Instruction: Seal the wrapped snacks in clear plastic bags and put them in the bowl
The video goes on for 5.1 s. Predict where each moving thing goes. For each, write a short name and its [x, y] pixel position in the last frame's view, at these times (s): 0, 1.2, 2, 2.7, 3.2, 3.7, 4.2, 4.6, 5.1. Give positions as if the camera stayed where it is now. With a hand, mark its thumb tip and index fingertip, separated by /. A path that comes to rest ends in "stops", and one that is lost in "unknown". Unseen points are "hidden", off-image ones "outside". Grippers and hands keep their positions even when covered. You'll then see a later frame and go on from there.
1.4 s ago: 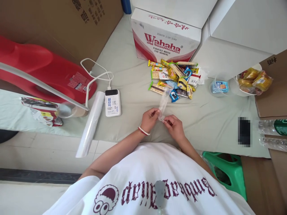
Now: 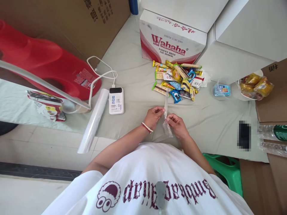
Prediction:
left hand: [168, 110]/[164, 111] [164, 109]/[162, 113] [165, 107]/[162, 110] [161, 111]/[158, 114] [155, 100]/[154, 106] [164, 127]/[169, 127] [160, 127]/[165, 124] [153, 121]/[160, 121] [154, 117]/[160, 115]
right hand: [166, 118]/[168, 120] [173, 112]/[173, 113] [172, 107]/[173, 107] [173, 117]/[174, 119] [173, 126]/[173, 128] [176, 126]/[175, 124] [173, 132]/[173, 130] [174, 132]/[175, 132] [173, 103]/[174, 103]

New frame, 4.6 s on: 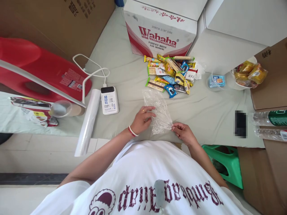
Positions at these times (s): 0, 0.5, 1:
right hand: [171, 127]/[172, 127] [168, 98]/[168, 97] [159, 87]/[160, 91]

